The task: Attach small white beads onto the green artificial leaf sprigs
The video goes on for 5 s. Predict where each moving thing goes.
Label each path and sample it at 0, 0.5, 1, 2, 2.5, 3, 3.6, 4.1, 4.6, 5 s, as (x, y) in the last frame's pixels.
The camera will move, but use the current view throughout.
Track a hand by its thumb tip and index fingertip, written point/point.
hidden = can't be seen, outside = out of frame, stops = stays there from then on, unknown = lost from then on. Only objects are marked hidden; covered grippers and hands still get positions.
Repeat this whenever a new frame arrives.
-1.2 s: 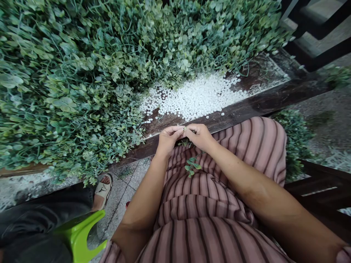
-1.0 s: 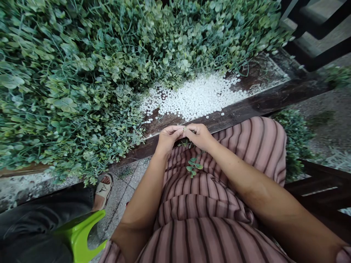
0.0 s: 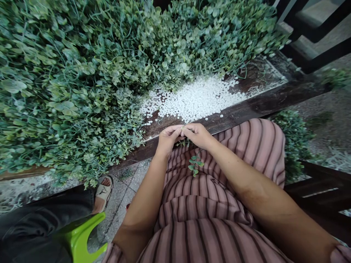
green artificial leaf sprig: (190, 153) (189, 144) (185, 143) (186, 136) (187, 137) (187, 137) (188, 138) stops
left hand: (184, 130)/(183, 128) (181, 137)/(180, 133) (184, 132)/(180, 127) (176, 120)/(175, 118) (181, 126)/(179, 124) (183, 127)/(182, 126) (182, 125)/(183, 125) (184, 127)/(182, 125) stops
right hand: (182, 131)/(183, 138) (184, 122)/(185, 131) (179, 135)/(181, 136) (183, 127)/(185, 130) (184, 126)/(187, 131) (185, 127)/(187, 132) stops

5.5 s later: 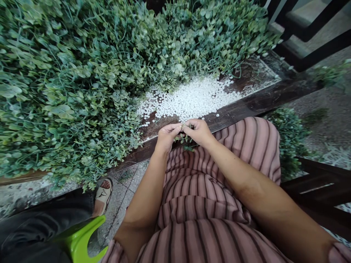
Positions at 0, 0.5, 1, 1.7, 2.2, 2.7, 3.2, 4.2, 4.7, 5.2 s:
green artificial leaf sprig: (185, 140) (188, 135) (196, 138) (195, 148) (201, 147) (201, 147) (201, 148) (202, 151) stops
left hand: (184, 127)/(181, 126) (176, 136)/(173, 130) (180, 138)/(182, 136) (176, 137)/(183, 136) (153, 125)/(153, 122) (154, 119)/(153, 119) (176, 129)/(176, 127) stops
right hand: (183, 128)/(187, 132) (187, 112)/(193, 121) (211, 97)/(200, 118) (178, 132)/(179, 134) (182, 128)/(182, 130) (177, 131)/(179, 134) (180, 129)/(181, 131) stops

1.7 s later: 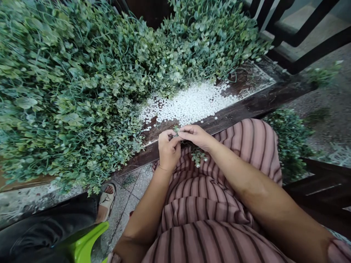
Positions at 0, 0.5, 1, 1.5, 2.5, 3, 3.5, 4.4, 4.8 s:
green artificial leaf sprig: (194, 150) (201, 149) (200, 149) (200, 150) (201, 153) (202, 153) stops
left hand: (176, 140)/(183, 139) (154, 130)/(155, 126) (155, 124)/(155, 123) (176, 132)/(176, 131) (178, 134)/(176, 132) stops

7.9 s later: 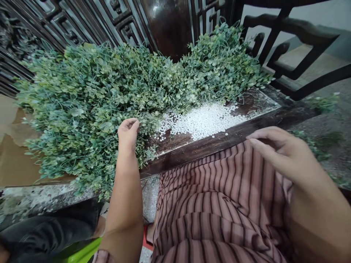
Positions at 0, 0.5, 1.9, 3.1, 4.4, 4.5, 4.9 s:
green artificial leaf sprig: hidden (178, 135) (206, 142) (196, 146) (196, 152) stops
left hand: (138, 121)/(136, 120) (169, 135)/(163, 133) (136, 142)/(129, 137) (202, 152)/(200, 154) (188, 141)/(186, 141) stops
right hand: (251, 141)/(248, 140) (187, 146)/(188, 138) (209, 134)/(210, 134) (204, 137)/(203, 140) (194, 143)/(195, 148) (193, 143)/(194, 148) (193, 144)/(197, 149)

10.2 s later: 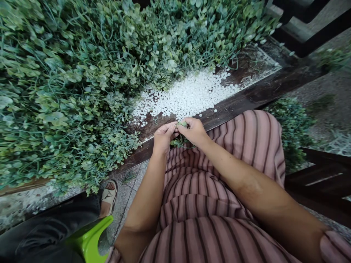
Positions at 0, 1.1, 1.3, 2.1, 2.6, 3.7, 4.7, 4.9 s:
green artificial leaf sprig: (179, 137) (180, 138) (179, 137) (177, 142) (180, 136) (184, 132) (184, 136) (184, 136)
left hand: (177, 125)/(176, 124) (180, 126)/(179, 124) (172, 124)/(173, 121) (171, 138)/(172, 138) (174, 132)/(171, 123) (174, 121)/(173, 119) (177, 127)/(175, 122) (177, 128)/(175, 123)
right hand: (178, 127)/(183, 130) (178, 127)/(182, 131) (176, 124)/(181, 128) (175, 141)/(181, 138) (177, 134)/(178, 136) (178, 124)/(179, 127) (178, 126)/(181, 129) (178, 126)/(181, 130)

